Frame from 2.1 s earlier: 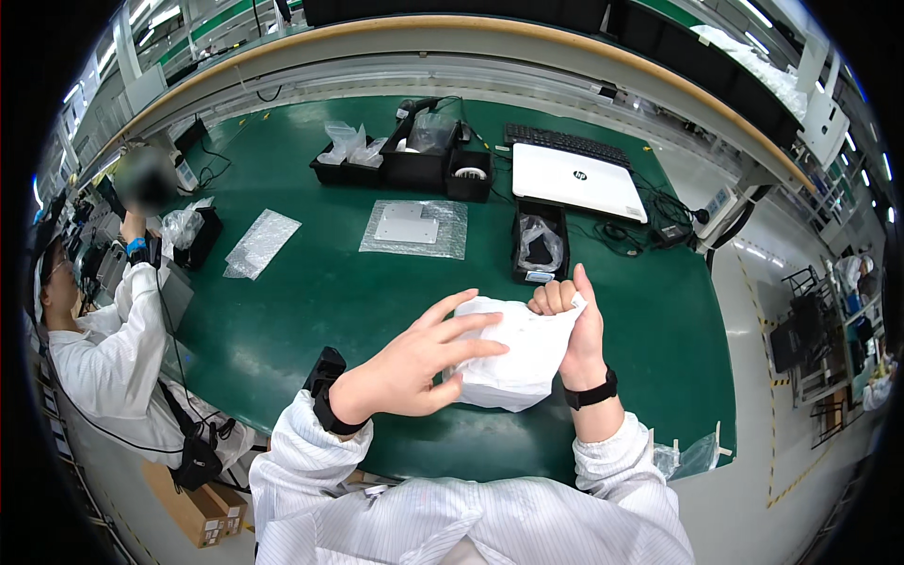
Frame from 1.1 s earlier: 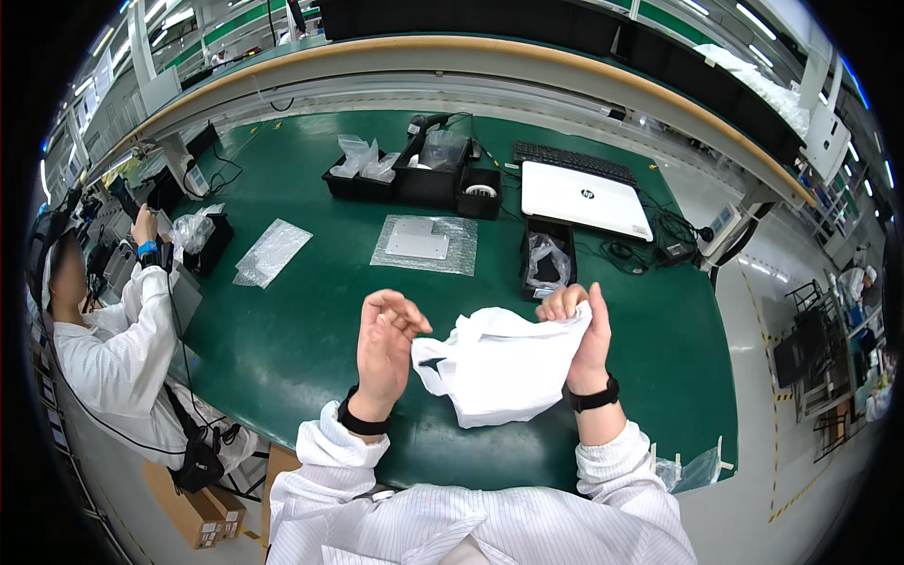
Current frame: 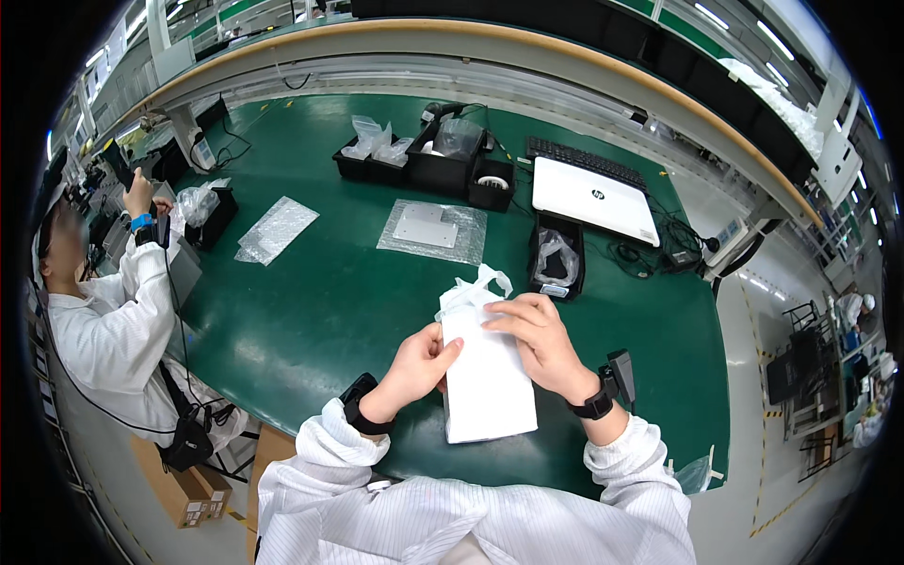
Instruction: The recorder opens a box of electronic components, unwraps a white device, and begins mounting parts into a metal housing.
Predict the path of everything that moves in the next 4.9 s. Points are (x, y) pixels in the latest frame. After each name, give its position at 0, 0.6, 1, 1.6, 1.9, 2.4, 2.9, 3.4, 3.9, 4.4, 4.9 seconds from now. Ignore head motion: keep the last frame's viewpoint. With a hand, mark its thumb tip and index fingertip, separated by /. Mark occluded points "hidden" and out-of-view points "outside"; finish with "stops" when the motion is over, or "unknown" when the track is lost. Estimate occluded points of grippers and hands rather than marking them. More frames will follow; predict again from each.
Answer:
white plastic wrapping bag: (486, 360) (507, 389) (507, 378) (515, 365) (507, 368) (506, 377) (503, 368) (493, 372) (456, 346) (424, 350) (404, 369)
silver metal housing: hidden hidden hidden hidden hidden (491, 404) (513, 377) (483, 378) (489, 384) (510, 394) (467, 414)
left hand: (463, 342)/(457, 339) (493, 370)/(493, 321) (487, 358)/(487, 329) (493, 359)/(497, 327) (490, 354)/(494, 325) (471, 355)/(491, 331) (499, 422)/(513, 411) (427, 402)/(407, 406) (368, 357)/(365, 364) (359, 340)/(368, 327) (383, 313)/(387, 312)
right hand: (516, 334)/(491, 321) (498, 338)/(506, 342) (500, 345)/(516, 361) (492, 427)/(519, 421) (477, 447)/(496, 440) (529, 422)/(542, 430) (530, 385)/(537, 343) (479, 411)/(480, 412) (492, 429)/(470, 423) (547, 415)/(521, 404) (500, 422)/(484, 426)

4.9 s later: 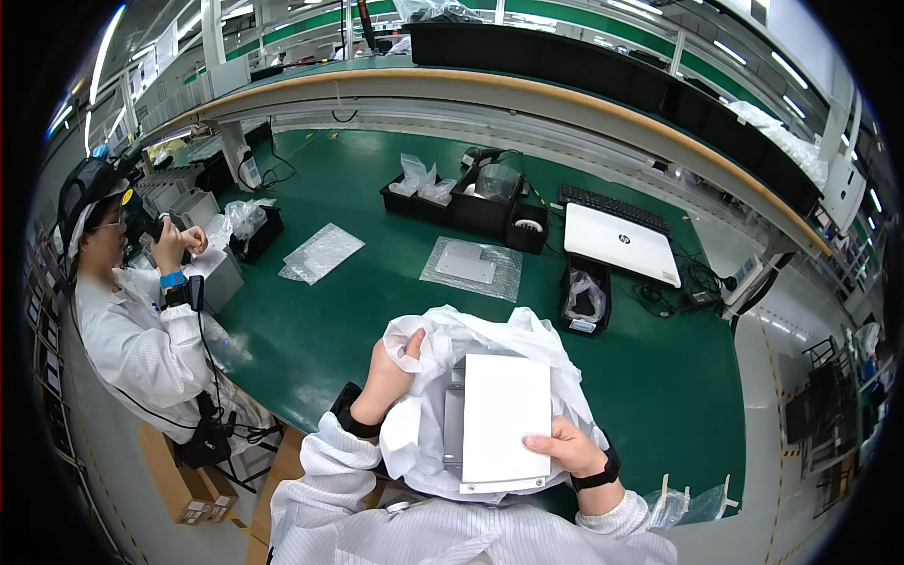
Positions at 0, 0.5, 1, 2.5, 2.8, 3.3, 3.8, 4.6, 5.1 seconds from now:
white plastic wrapping bag: (438, 388) (472, 392) (366, 386) (382, 368) (382, 368) (382, 368) (382, 368) (382, 380) (394, 378)
silver metal housing: (501, 422) (558, 366) (581, 376) (510, 369) stops
left hand: (424, 334)/(426, 334) (421, 370)/(423, 368) (289, 392)/(287, 380) (456, 414)/(471, 389) (505, 409)/(515, 371) (519, 405)/(519, 379) (385, 409)/(339, 356) (291, 383)/(313, 365) (356, 407)/(305, 364)
right hand: (528, 437)/(511, 442) (617, 414)/(587, 392) (637, 396)/(619, 383) (549, 426)/(570, 360) (588, 426)/(579, 333) (575, 417)/(558, 349) (535, 450)/(513, 445) (453, 457)/(440, 425) (452, 452)/(460, 400)

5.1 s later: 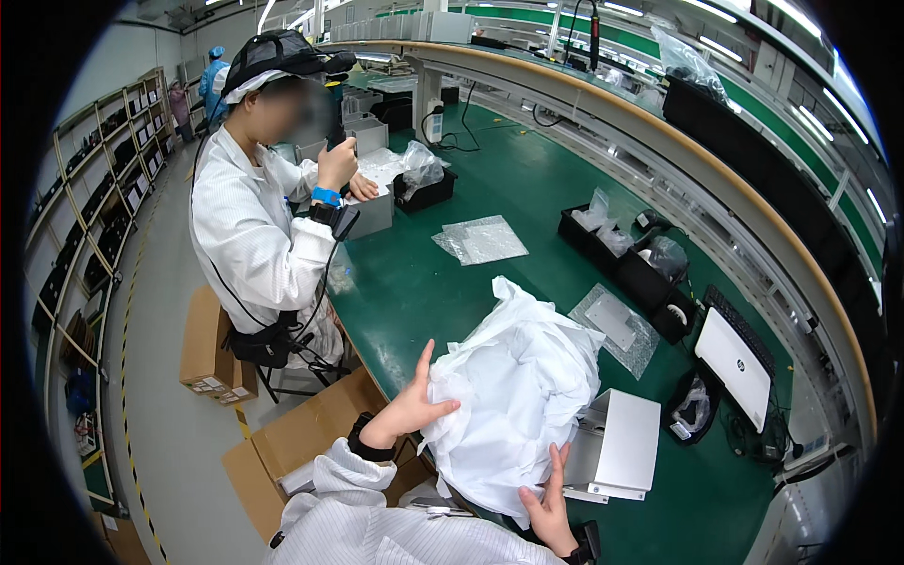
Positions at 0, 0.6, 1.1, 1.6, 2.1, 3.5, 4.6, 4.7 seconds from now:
white plastic wrapping bag: (511, 398) (529, 395) (528, 429) (552, 508) (629, 551) hidden outside outside
left hand: (459, 405)/(430, 339) (497, 482)/(500, 402) (456, 478)/(479, 444) (551, 544)/(575, 525) outside/(653, 521) outside (582, 558)/(592, 555) (586, 557)/(591, 551)
right hand: (521, 489)/(555, 446) (485, 492)/(517, 439) (505, 505)/(569, 449) (514, 544)/(566, 472) (666, 549)/(667, 514) outside outside outside

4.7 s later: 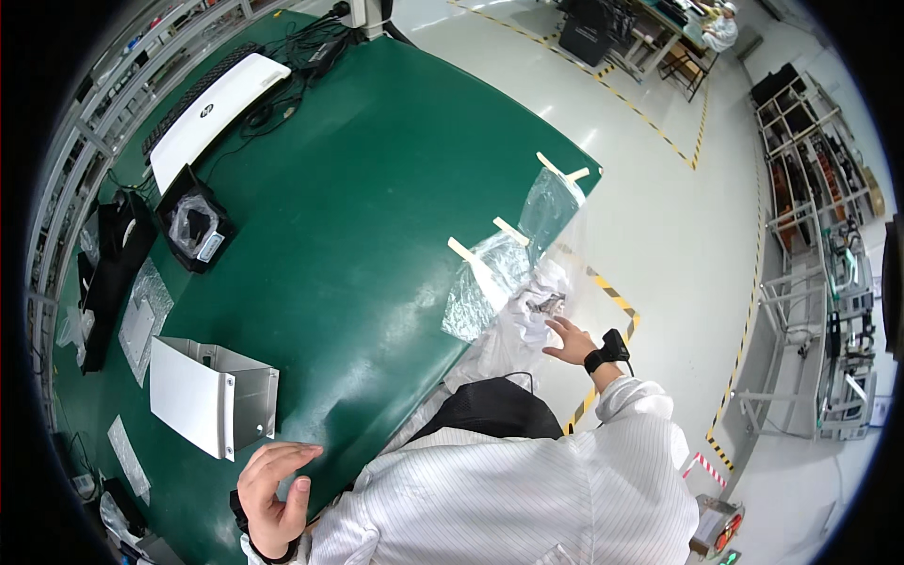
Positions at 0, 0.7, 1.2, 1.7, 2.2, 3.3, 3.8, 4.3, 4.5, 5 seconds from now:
silver metal housing: (209, 398) (209, 398) (254, 347) (251, 367) (214, 409) stops
black adhesive strip: hidden hidden hidden (215, 206) (165, 232) (109, 342) (113, 343) stops
left hand: (310, 476)/(308, 457) (233, 490)/(227, 476) (215, 378)/(204, 363) (216, 379)/(206, 364) (106, 434)/(95, 414) (132, 384)/(139, 377) (142, 376)/(141, 376) stops
right hand: (547, 350)/(550, 322) (603, 231)/(590, 222) (218, 226)/(214, 220) (229, 214)/(228, 215) (172, 223)/(171, 221) (158, 365)/(126, 369) (159, 375)/(130, 371) (153, 364)/(127, 374) (149, 361)/(125, 369) unknown

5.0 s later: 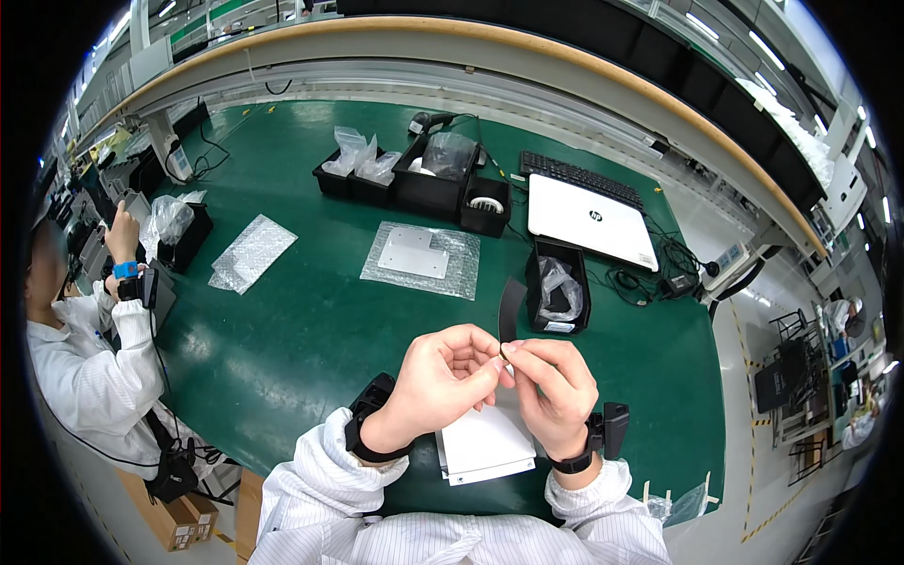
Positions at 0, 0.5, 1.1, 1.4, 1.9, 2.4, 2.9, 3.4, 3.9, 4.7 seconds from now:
black adhesive strip: (510, 314) (515, 313) (500, 352) (510, 359) (514, 395) (644, 562) outside outside (696, 532) (571, 447)
yellow backing paper: hidden hidden hidden hidden (502, 396) (518, 490) outside hidden hidden hidden

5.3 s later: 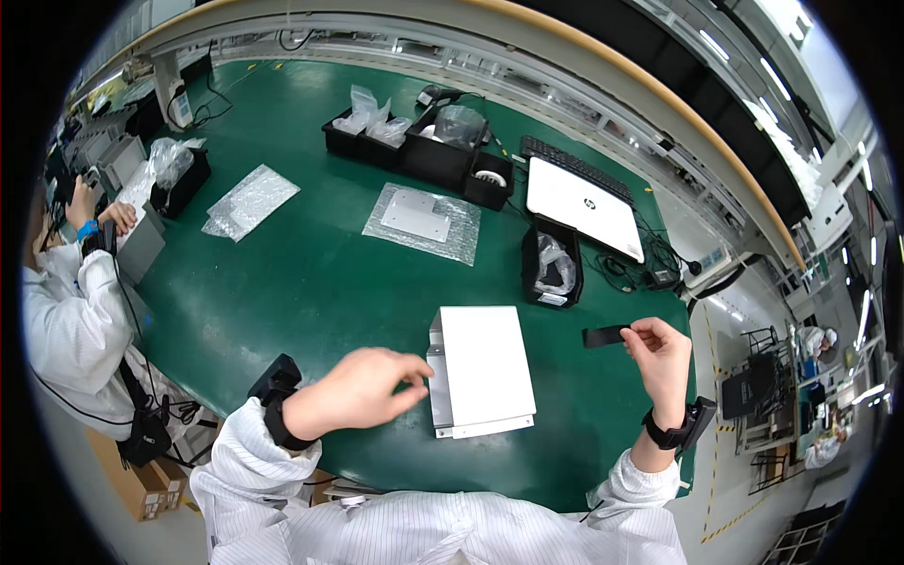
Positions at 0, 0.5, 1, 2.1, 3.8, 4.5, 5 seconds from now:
silver metal housing: (482, 370) (477, 384) (476, 386) (470, 375) (469, 376) (479, 383) (494, 389)
black adhesive strip: (606, 336) (459, 379) (448, 375) (448, 367) (460, 369) (475, 367) (492, 367)
left hand: (429, 397)/(431, 365) (457, 451)/(456, 432) (416, 397)/(431, 385) (420, 378)/(429, 365) (426, 375)/(432, 366) (428, 380)/(434, 366) (434, 385)/(444, 365)
right hand: (624, 333)/(628, 332) (495, 356)/(492, 350) (494, 355)/(494, 351) (496, 349)/(504, 352) (514, 355)/(515, 350) (533, 362)/(528, 352) (534, 360)/(537, 353)

